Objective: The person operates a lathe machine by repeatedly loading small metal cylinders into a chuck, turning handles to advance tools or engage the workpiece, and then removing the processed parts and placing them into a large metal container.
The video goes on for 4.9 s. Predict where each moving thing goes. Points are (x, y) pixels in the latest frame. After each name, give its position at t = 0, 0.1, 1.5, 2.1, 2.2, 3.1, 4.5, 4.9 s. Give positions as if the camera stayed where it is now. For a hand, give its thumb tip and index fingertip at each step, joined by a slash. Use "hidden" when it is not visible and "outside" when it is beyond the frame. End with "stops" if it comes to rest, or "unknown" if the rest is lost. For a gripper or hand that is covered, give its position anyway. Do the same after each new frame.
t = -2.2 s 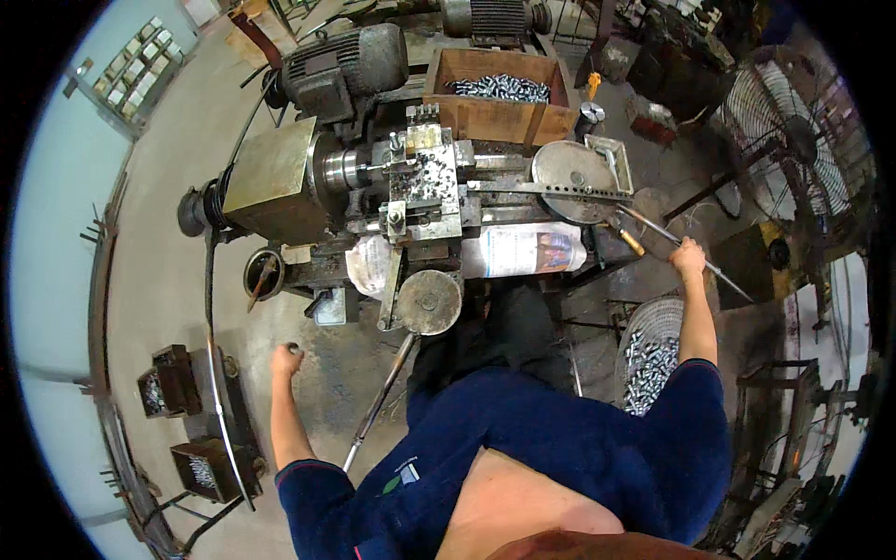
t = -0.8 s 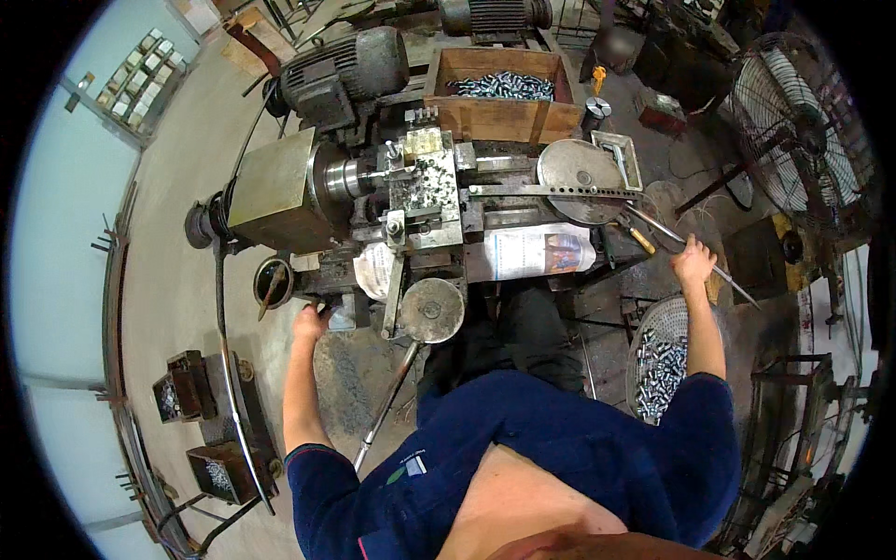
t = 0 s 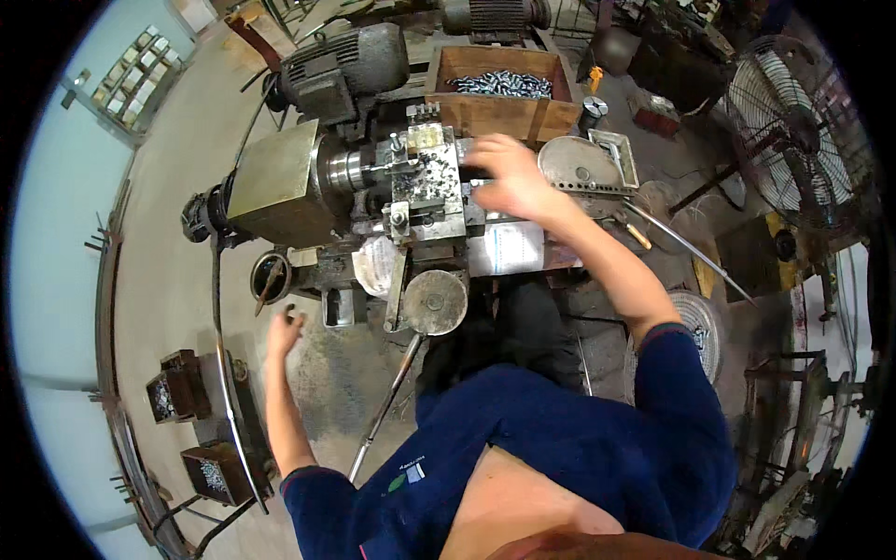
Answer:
long curved clamping lever: (220, 344) (220, 344) (232, 354) (233, 352) (234, 351) (249, 377) stops
left hand: (312, 315)/(302, 305) (288, 316)/(280, 305) (248, 357)/(257, 353) (249, 354)/(256, 351) (251, 353)/(256, 352) (431, 262)/(446, 263) (248, 381)/(237, 379) (274, 384)/(268, 392)
right hand: (508, 193)/(498, 165) (461, 192)/(446, 166) (576, 283)/(580, 268) (633, 331)/(639, 330) (635, 332)/(640, 331) (511, 307)/(485, 285) (386, 194)/(385, 180) (384, 193)/(384, 178)

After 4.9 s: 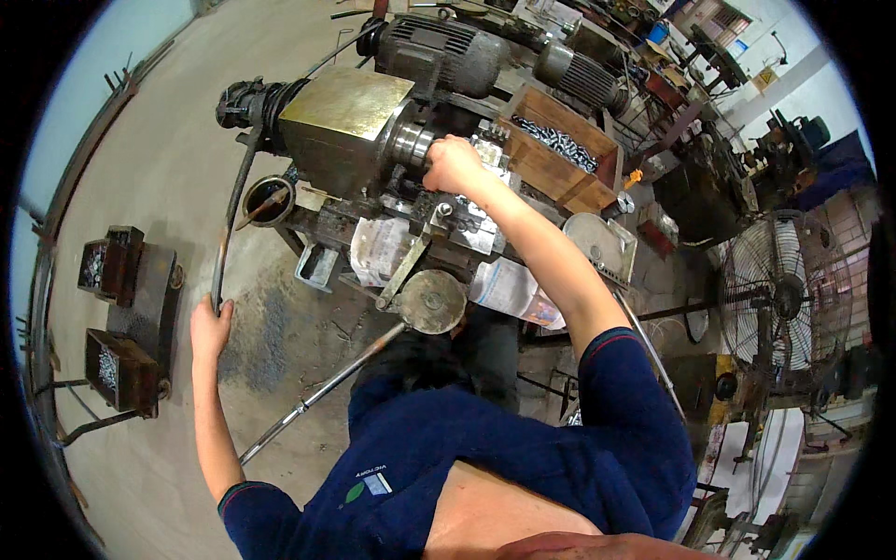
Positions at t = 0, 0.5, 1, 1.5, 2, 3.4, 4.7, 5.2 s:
long steel feed lever: (658, 357) (658, 357) (658, 357) (645, 357) (583, 393) (656, 342) (661, 348) (661, 348)
long curved clamping lever: (218, 287) (173, 258) (190, 247) (190, 247) (190, 247) (190, 247) (220, 249) (204, 252)
lathe tool carriage: (469, 214) (469, 214) (469, 214) (458, 197) (463, 194) (474, 196) stops
left hand: (229, 303)/(217, 309) (166, 274)/(159, 267) (301, 275)/(296, 262) (259, 303)/(255, 295) (265, 315)/(264, 312) (306, 279)/(298, 271) (235, 259)/(233, 260) (211, 258)/(212, 262)
right hand: (434, 182)/(439, 168) (439, 177)/(441, 164) (586, 287)/(588, 267) (635, 366)/(643, 363) (570, 408)/(580, 407) (624, 325)/(641, 309) (566, 178)/(568, 154) (614, 369)/(620, 361)

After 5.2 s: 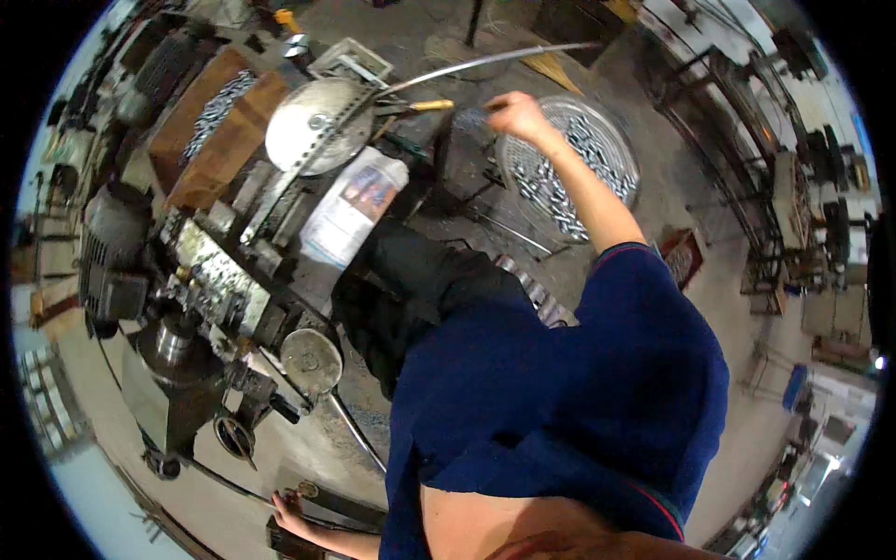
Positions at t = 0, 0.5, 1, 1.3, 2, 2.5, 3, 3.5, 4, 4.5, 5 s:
long steel feed lever: (487, 59) (487, 59) (487, 59) (487, 59) (487, 59) (487, 59) (487, 59) (487, 59) (487, 59) (497, 58) (504, 158)
long curved clamping lever: (266, 501) (259, 496) (257, 493) (282, 532) (282, 532) (282, 532) (287, 505) (274, 522) (269, 509) stops
lathe tool carriage: (214, 280) (214, 280) (214, 280) (214, 280) (214, 280) (214, 280) (214, 280) (214, 280) (214, 280) (238, 252) (226, 276)
small metal cylinder: hidden hidden hidden (445, 157) (275, 365) (230, 348) (213, 333) (196, 318) (183, 305) stops
left hand: (272, 493)/(276, 490) (266, 489)/(272, 486) (265, 485)/(271, 484) (257, 472)/(237, 467) (268, 371)/(290, 374) (263, 423)/(240, 408) (315, 504)/(310, 510) (295, 539)/(293, 540) (286, 413)/(282, 415) (286, 417)/(279, 413) (340, 449)/(339, 446)
right hand: (493, 125)/(489, 110) (518, 174)/(520, 169) (516, 168)/(525, 162) (463, 173)/(449, 163) (311, 364)/(286, 371) (245, 340)/(227, 346) (203, 303)/(194, 293) (200, 302)/(195, 298) (251, 222)/(226, 219) (475, 75)/(468, 58) (514, 176)/(522, 165)

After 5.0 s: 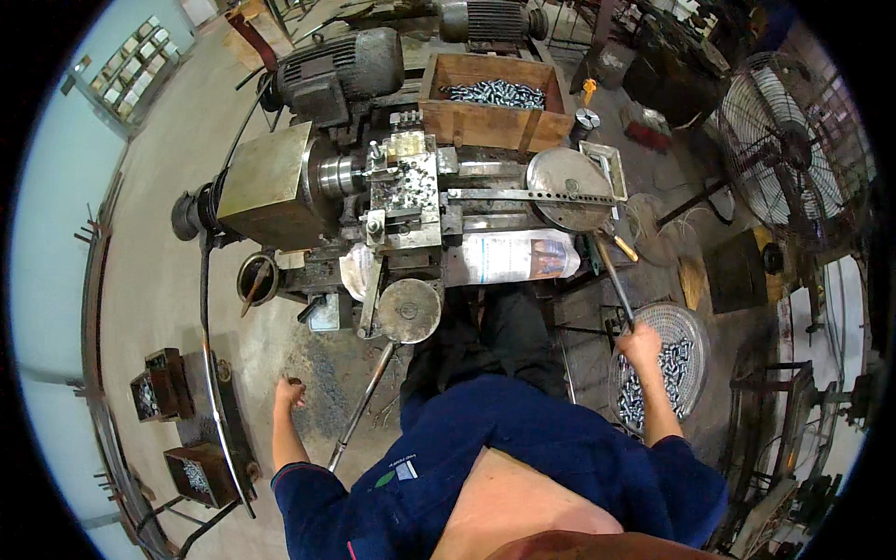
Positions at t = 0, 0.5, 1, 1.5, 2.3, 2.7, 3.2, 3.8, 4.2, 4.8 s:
long steel feed lever: (630, 319) (611, 325) (674, 255) (678, 252) stops
long curved clamping lever: (206, 353) (206, 353) (206, 353) (206, 353) (206, 353) (240, 364) (227, 335) (213, 329) (213, 334) (239, 352)
left hand: (302, 386)/(302, 384) (307, 343)/(305, 338) (312, 314)/(300, 309) (323, 316)/(309, 316) (208, 379)/(206, 386) (260, 384)/(255, 394) (238, 335)/(240, 341) (231, 330)/(230, 335) (229, 336)/(227, 337) (276, 299)/(269, 282)
right hand: (624, 336)/(635, 333) (606, 346)/(614, 342) (672, 258)/(677, 257) (659, 254)/(673, 238) (367, 198)/(365, 183) (371, 184)/(374, 173) (543, 163)/(537, 132) (638, 350)/(644, 350) (626, 347)/(633, 346) (555, 298)/(555, 265)

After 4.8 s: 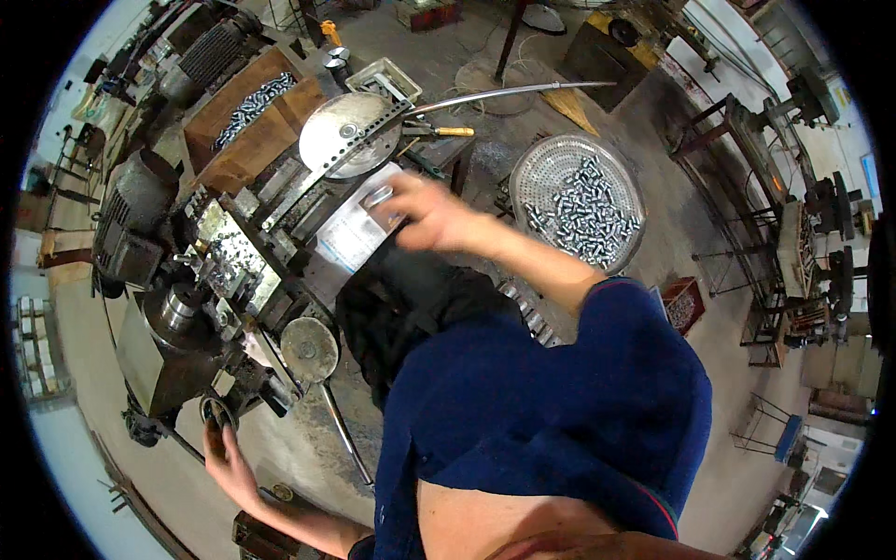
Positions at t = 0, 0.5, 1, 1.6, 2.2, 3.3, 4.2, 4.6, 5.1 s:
long steel feed lever: (512, 90) (512, 90) (512, 90) (512, 90) (512, 90) (511, 96) (492, 201) (512, 101) (497, 91)
long curved clamping lever: (224, 476) (224, 476) (224, 476) (264, 491) (257, 521) (239, 497) stops
lathe tool carriage: (235, 259) (235, 259) (235, 259) (235, 259) (235, 259) (261, 246) (237, 266) stops
small metal cylinder: (378, 196) (254, 359) (259, 318) hidden hidden (210, 275) stops
left hand: (223, 430)/(212, 421) (250, 366)/(263, 366) (255, 400)/(241, 390) (283, 488)/(275, 496) (260, 527)/(258, 529) (293, 439)/(286, 435) (294, 418)/(291, 416) (275, 407)/(263, 408) (291, 398)/(281, 404)
right hand: (406, 238)/(380, 212) (303, 383)/(285, 374) (275, 338)/(258, 334) (217, 285)/(211, 276) (208, 282)/(205, 272) (516, 107)/(515, 91) (507, 216)/(514, 209) (511, 107)/(518, 96) (464, 116)/(452, 83)

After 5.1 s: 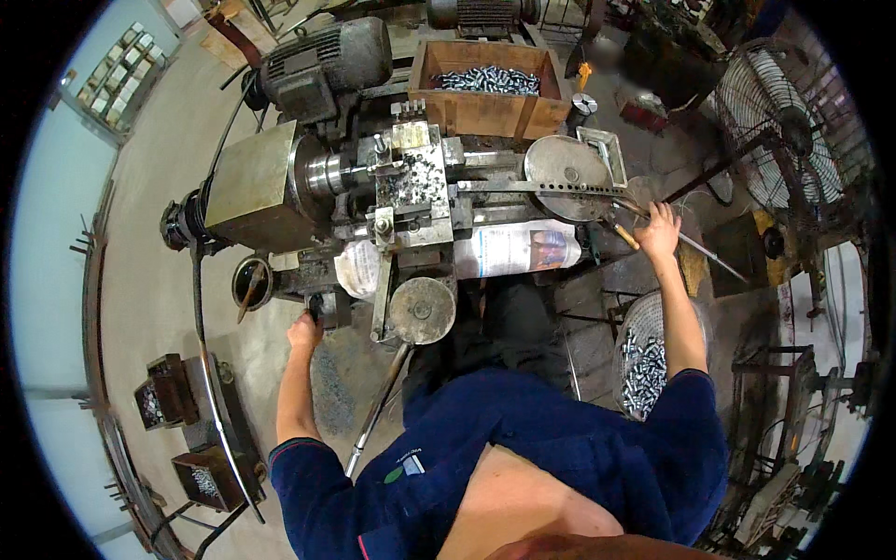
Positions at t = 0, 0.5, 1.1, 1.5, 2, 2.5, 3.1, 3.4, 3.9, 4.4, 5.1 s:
long curved clamping lever: (203, 356) (203, 356) (232, 358) (228, 348) (224, 358) (220, 354) (223, 338) (234, 385) (234, 385) (234, 385) (245, 382)
small metal cylinder: hidden hidden hidden hidden hidden hidden (621, 300) (473, 278) (420, 281) (366, 197) hidden
left hand: (322, 320)/(308, 317) (229, 322)/(223, 313) (254, 376)/(242, 387) (247, 351)/(247, 352) (237, 357)/(241, 368) (231, 352)/(236, 361) (236, 357)/(215, 342) (408, 266)/(421, 269) (414, 272)/(423, 291) (268, 302)/(269, 289) (261, 395)/(246, 392)
right hand: (643, 231)/(653, 200) (382, 194)/(373, 174) (365, 191)/(364, 178) (485, 115)/(486, 94) (646, 264)/(650, 254) (621, 340)/(625, 336) (624, 310)/(621, 298) (509, 320)/(478, 295) (450, 317)/(424, 301) (383, 212)/(373, 194) (369, 187)/(371, 175)

